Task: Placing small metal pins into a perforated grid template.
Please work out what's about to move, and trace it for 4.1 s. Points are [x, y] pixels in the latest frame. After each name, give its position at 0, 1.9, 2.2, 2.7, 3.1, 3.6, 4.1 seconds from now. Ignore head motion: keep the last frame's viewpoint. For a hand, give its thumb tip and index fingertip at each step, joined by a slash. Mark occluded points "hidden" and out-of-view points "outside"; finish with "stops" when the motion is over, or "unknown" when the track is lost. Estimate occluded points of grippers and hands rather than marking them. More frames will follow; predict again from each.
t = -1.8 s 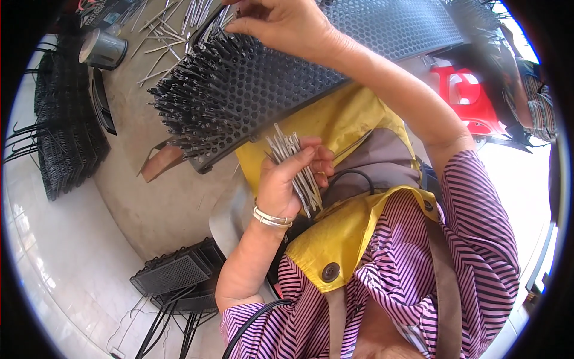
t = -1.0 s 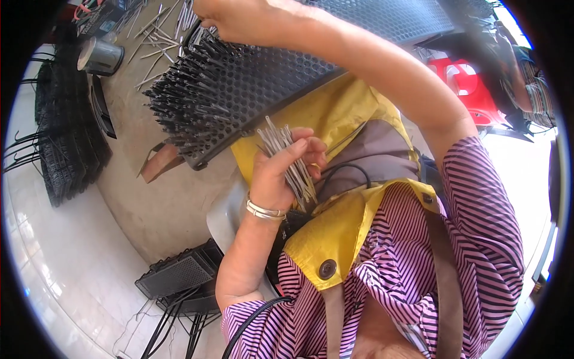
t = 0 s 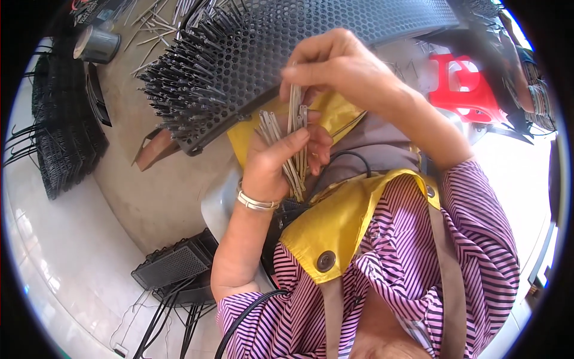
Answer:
small bunch of metal pins: [296, 108] [233, 8] [225, 10] [208, 14] [202, 19] hidden hidden
right hand: [286, 75]/[289, 85] outside outside [212, 8]/[213, 1] [210, 11]/[209, 1] [263, 24]/[269, 15] [295, 73]/[292, 70]

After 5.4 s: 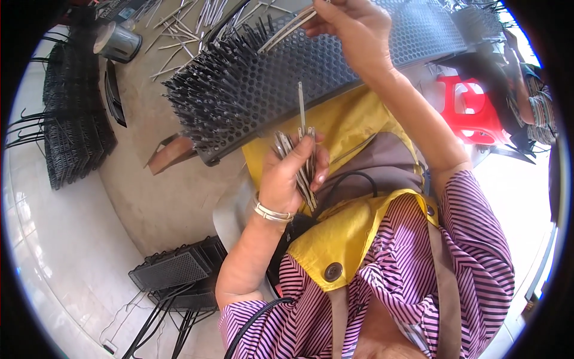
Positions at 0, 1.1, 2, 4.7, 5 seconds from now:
right hand: [322, 2]/[318, 3] outside [314, 11]/[312, 11] [312, 15]/[309, 16] [312, 15]/[310, 16]

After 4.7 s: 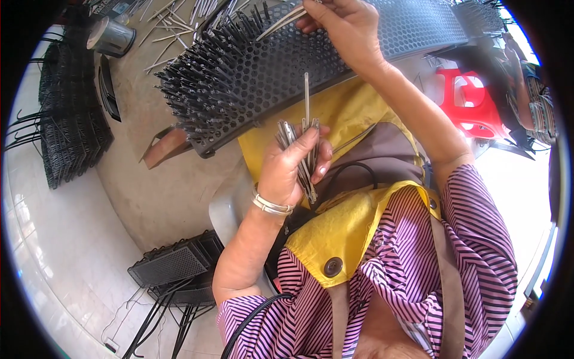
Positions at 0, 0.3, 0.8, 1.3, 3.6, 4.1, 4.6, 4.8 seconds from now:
small bunch of metal pins: [283, 23] [283, 23] [281, 13] [282, 17] [263, 17] stops
right hand: [310, 2]/[307, 4] [310, 2]/[308, 4] outside outside [269, 10]/[265, 1] [271, 13]/[266, 4] stops

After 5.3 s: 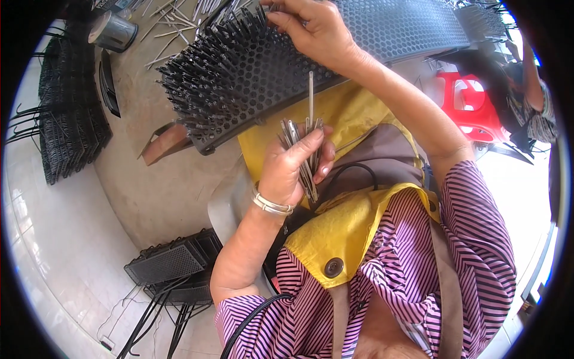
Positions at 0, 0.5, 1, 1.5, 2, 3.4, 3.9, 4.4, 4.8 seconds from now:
single metal pin: [312, 97] [313, 98] [314, 98] [315, 98] [316, 98] [306, 103] [280, 18] [253, 15] hidden
right hand: [278, 13]/outside [280, 15]/outside [281, 17]/outside [280, 15]/outside [279, 9]/outside [302, 82]/[297, 75] outside [264, 5]/outside [254, 38]/[249, 28]

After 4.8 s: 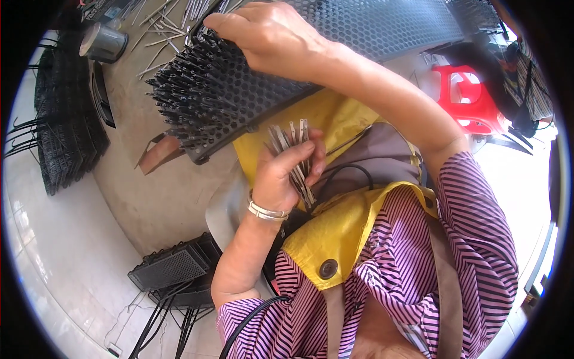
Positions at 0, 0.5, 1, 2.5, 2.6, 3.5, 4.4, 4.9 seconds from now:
bundle of metal pins: [294, 163] [292, 160] [291, 159] [289, 161] [289, 161] [278, 161] [286, 162] [286, 162]
small bunch of metal pins: hidden hidden hidden [303, 116] [302, 119] [302, 53] [285, 17] [288, 20]
left hand: [308, 143]/[316, 134] [306, 143]/[314, 133] [305, 142]/[316, 132] [300, 134]/[312, 135] [299, 134]/[312, 135] [271, 127]/[298, 125] [279, 127]/[303, 123] [284, 128]/[304, 124]
right hand: [240, 45]/[235, 35] [244, 50]/[237, 39] [241, 43]/[239, 36] [300, 84]/[300, 78] [300, 85]/[299, 80] [319, 16]/[320, 13] [294, 8]/[299, 3] [299, 6]/[302, 2]

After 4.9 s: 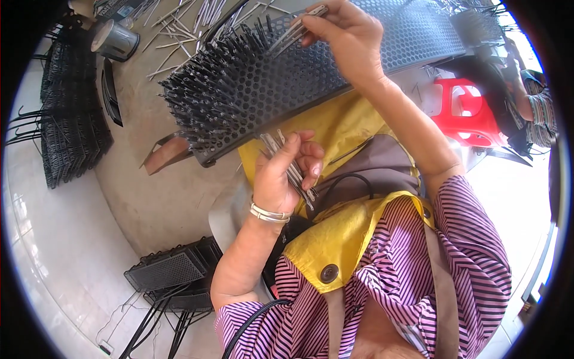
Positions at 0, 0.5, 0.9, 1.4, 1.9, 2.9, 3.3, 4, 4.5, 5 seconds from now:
bundle of metal pins: [290, 169] [290, 169] [290, 169] [279, 166] [266, 152] [291, 170] [299, 173] [299, 175] [321, 177] [292, 169]
small bunch of metal pins: [297, 31] [296, 30] [294, 34] [297, 25] [300, 127] [295, 30] [275, 35] [245, 31] hidden hidden
left hand: [289, 136]/[309, 133] [290, 137]/[309, 134] [292, 139]/[309, 134] [291, 140]/[302, 133] [296, 139]/[296, 130] [300, 141]/[309, 144] [311, 145]/[317, 153] [312, 148]/[319, 154] [336, 168]/[338, 168] [304, 153]/[307, 146]
right hand: [308, 18]/[311, 13] [306, 20]/[310, 13] [303, 24]/[305, 16] outside [292, 115]/[287, 105] [311, 10]/[312, 4] [286, 17]/[287, 8] [259, 27]/[269, 28] [257, 30]/[256, 26] [227, 18]/[218, 15]

